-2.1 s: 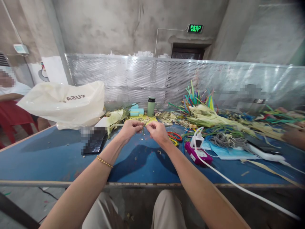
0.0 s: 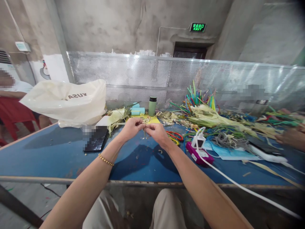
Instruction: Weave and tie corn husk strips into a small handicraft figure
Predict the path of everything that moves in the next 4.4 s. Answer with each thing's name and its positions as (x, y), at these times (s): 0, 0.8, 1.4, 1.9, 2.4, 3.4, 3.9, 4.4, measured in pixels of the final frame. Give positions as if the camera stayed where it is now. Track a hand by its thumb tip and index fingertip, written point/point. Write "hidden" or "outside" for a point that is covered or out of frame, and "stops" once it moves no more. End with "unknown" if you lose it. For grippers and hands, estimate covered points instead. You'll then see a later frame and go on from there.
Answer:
thin twisted husk cord: (144, 126) (143, 125) (158, 120) (160, 126) (158, 126) (154, 126) (143, 119) hidden
bunch of pale corn husks: (117, 117) (117, 117) (117, 117) (117, 117) (117, 117) (119, 112) (117, 105) (128, 109)
left hand: (147, 126)/(142, 129) (143, 121)/(139, 124) (149, 116)/(144, 115) (128, 107)/(126, 105) (105, 119)/(105, 120) (118, 104)/(117, 104) (109, 98)/(110, 98) (122, 105)/(122, 106)
right hand: (144, 128)/(146, 133) (147, 125)/(144, 129) (158, 120)/(158, 122) (160, 118)/(158, 119) (143, 130)/(142, 134) (142, 138)/(142, 142) (145, 125)/(145, 128) (136, 106)/(135, 111)

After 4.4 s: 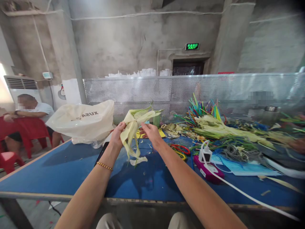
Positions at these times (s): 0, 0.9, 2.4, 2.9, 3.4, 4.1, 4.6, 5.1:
thin twisted husk cord: hidden hidden hidden (147, 153) (147, 153) (144, 153) (146, 143) (158, 130)
bunch of pale corn husks: (133, 126) (140, 137) (141, 142) hidden hidden (121, 129) stops
broad corn husk leaf: hidden (147, 117) (171, 118) (177, 117) (164, 121) (132, 123) (128, 127) (140, 130)
left hand: (128, 122)/(128, 123) (142, 133)/(143, 128) (138, 130)/(142, 133) unknown
right hand: (141, 123)/(140, 127) (144, 128)/(148, 131) (159, 118)/(161, 119) (162, 120)/(165, 121) (153, 125)/(155, 129) (144, 155)/(149, 152) (147, 145)/(150, 146) (156, 128)/(157, 133)

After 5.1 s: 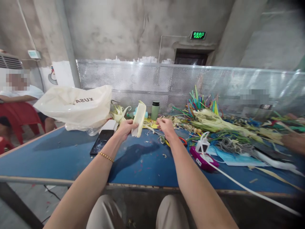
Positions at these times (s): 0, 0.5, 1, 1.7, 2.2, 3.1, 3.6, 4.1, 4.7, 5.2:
broad corn husk leaf: (139, 119) (145, 121) (140, 120) (138, 118) (137, 118) (137, 117) (129, 117) (119, 119) (137, 121) (137, 120)
narrow corn husk strip: hidden hidden hidden hidden hidden hidden hidden (154, 118) (147, 148) (147, 148)
left hand: (141, 125)/(139, 125) (141, 124)/(139, 126) (144, 126)/(143, 125) (145, 126)/(143, 125) (144, 125)/(144, 124) (145, 126)/(144, 125) (133, 122)/(132, 120) (126, 120)/(123, 117) (145, 128)/(142, 127) (143, 129)/(142, 127)
right hand: (156, 118)/(157, 123) (147, 126)/(144, 125) (143, 123)/(146, 126) (142, 124)/(145, 128) (142, 125)/(145, 128) (143, 125)/(145, 127) (148, 119)/(150, 122) (154, 119)/(156, 120) (142, 127)/(144, 131) (142, 129)/(143, 131)

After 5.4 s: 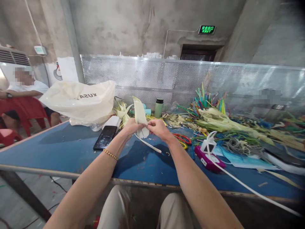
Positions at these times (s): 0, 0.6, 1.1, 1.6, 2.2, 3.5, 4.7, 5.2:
broad corn husk leaf: (141, 117) (142, 118) (142, 114) (144, 122) (118, 109) (144, 117) (143, 118) (143, 113)
narrow corn husk strip: hidden hidden hidden hidden (156, 123) (148, 147) stops
left hand: (146, 126)/(145, 125) (144, 127)/(143, 128) (147, 124)/(146, 124) (145, 118)/(143, 121) (121, 107)/(124, 108) (147, 121)/(146, 123) (147, 125)/(147, 125) (146, 119)/(146, 122)
right hand: (147, 127)/(147, 129) (147, 129)/(148, 131) (147, 126)/(149, 128) (150, 123)/(150, 125) (157, 127)/(158, 129) (148, 123)/(150, 126) (148, 125)/(150, 126) (146, 120)/(147, 125)

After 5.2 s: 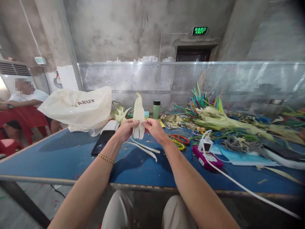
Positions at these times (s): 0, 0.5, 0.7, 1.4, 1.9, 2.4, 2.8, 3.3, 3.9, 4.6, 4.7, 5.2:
broad corn husk leaf: (139, 116) (127, 113) (100, 102) (143, 118) (145, 117) (145, 116) (144, 115) (144, 112) (144, 122) (142, 121) stops
narrow corn husk strip: hidden (150, 123) (159, 130) (151, 145) stops
left hand: (142, 122)/(142, 125) (125, 111)/(124, 116) (106, 106)/(107, 108) (144, 123)/(142, 123) (144, 123)/(140, 126) (144, 126)/(141, 128) (143, 125)/(140, 128) (142, 123)/(141, 127) (147, 125)/(146, 130) (145, 125)/(141, 128) (145, 126)/(141, 129) (145, 127)/(144, 128)
right hand: (142, 123)/(143, 127) (154, 128)/(154, 130) (156, 129)/(158, 132) (143, 122)/(145, 129) (145, 123)/(147, 127) (145, 125)/(146, 128) (145, 126)/(146, 129) (148, 117)/(146, 123) (144, 121)/(148, 124) (145, 127)/(147, 128) stops

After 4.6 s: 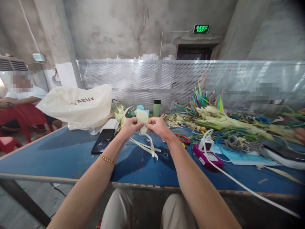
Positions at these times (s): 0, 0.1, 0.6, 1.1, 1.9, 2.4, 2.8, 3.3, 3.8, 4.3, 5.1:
broad corn husk leaf: (142, 120) (142, 118) (142, 118) (96, 110) (146, 144) (145, 132) (145, 122) (141, 128) (143, 125) (139, 126) (140, 122)
narrow corn husk strip: (147, 147) (147, 147) (147, 147) (147, 147) (147, 147) (159, 149) (143, 132) (138, 139) (140, 145) (136, 144) (137, 143)
narrow corn husk strip: (145, 149) (145, 149) (145, 149) (145, 149) (145, 149) (156, 152) (141, 135) (135, 143) (137, 151) (131, 150) (133, 149)
narrow corn husk strip: (152, 144) (152, 144) (152, 144) (152, 144) (152, 144) (149, 134) (146, 126) (143, 131) (144, 140) (141, 138) (139, 138)
narrow corn husk strip: hidden hidden hidden (160, 123) (152, 132) (153, 128) (152, 124) (148, 123) (147, 130) (146, 131) (143, 129)
left hand: (146, 124)/(141, 127) (145, 125)/(141, 128) (146, 126)/(145, 127) (94, 103)/(96, 106) (142, 143)/(146, 145) (154, 149)/(153, 151) (148, 121)/(148, 123) (149, 126)/(150, 129) (152, 126)/(151, 128) (149, 124)/(148, 127) (149, 122)/(151, 124)
right hand: (145, 126)/(147, 127) (146, 126)/(148, 128) (146, 126)/(148, 129) (160, 131)/(160, 130) (154, 136)/(155, 136) (154, 131)/(155, 131) (153, 125)/(151, 124) (146, 121)/(149, 125) (148, 120)/(149, 122) (148, 120)/(149, 123) (145, 121)/(148, 125)

